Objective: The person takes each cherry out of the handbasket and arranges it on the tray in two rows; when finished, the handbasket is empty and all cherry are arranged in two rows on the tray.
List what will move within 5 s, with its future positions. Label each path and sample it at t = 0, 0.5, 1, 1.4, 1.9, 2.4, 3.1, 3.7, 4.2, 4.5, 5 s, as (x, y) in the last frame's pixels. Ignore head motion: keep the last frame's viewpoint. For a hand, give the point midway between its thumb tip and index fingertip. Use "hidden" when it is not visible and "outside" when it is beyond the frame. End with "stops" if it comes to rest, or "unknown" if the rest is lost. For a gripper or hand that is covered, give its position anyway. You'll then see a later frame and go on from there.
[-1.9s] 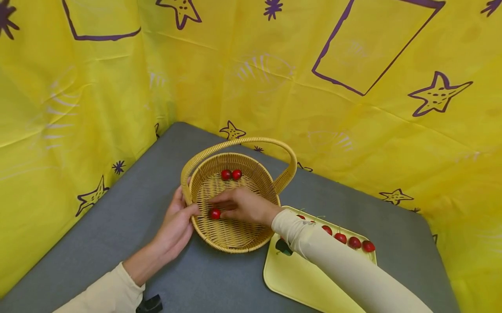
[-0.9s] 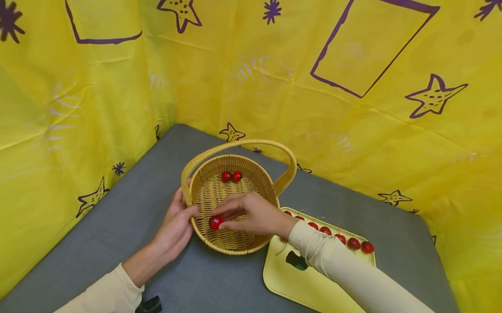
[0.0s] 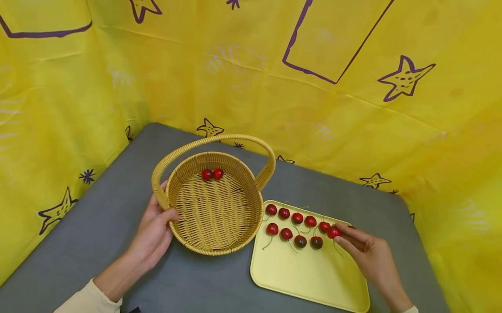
red cherry: (333, 233) (327, 242) stops
red cherry: (206, 175) (206, 175) (206, 175) (206, 175) (206, 175) (206, 175) (190, 184) (187, 186) (184, 187) (198, 181) (321, 206)
right hand: (333, 234) (327, 243) (326, 243) (330, 241) (279, 201) (201, 162) (189, 182) (184, 188) (180, 188) (197, 183) (321, 210)

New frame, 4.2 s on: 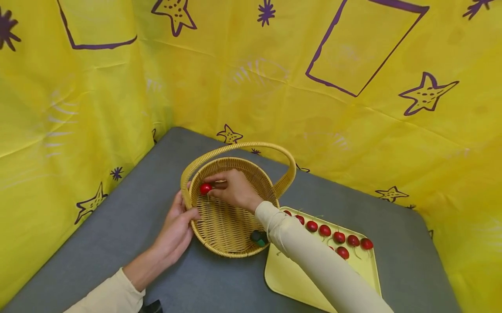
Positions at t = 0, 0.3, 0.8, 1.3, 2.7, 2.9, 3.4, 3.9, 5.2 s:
red cherry: (206, 189) (222, 183) (341, 213) (364, 250) (357, 258) stops
red cherry: (242, 180) (242, 180) (242, 180) (242, 180) (242, 180) (242, 180) (242, 180) (233, 183) (219, 181)
right hand: (203, 189) (223, 185) (341, 218) (363, 252) (350, 242) (319, 221) (236, 174) (230, 186) (215, 182)

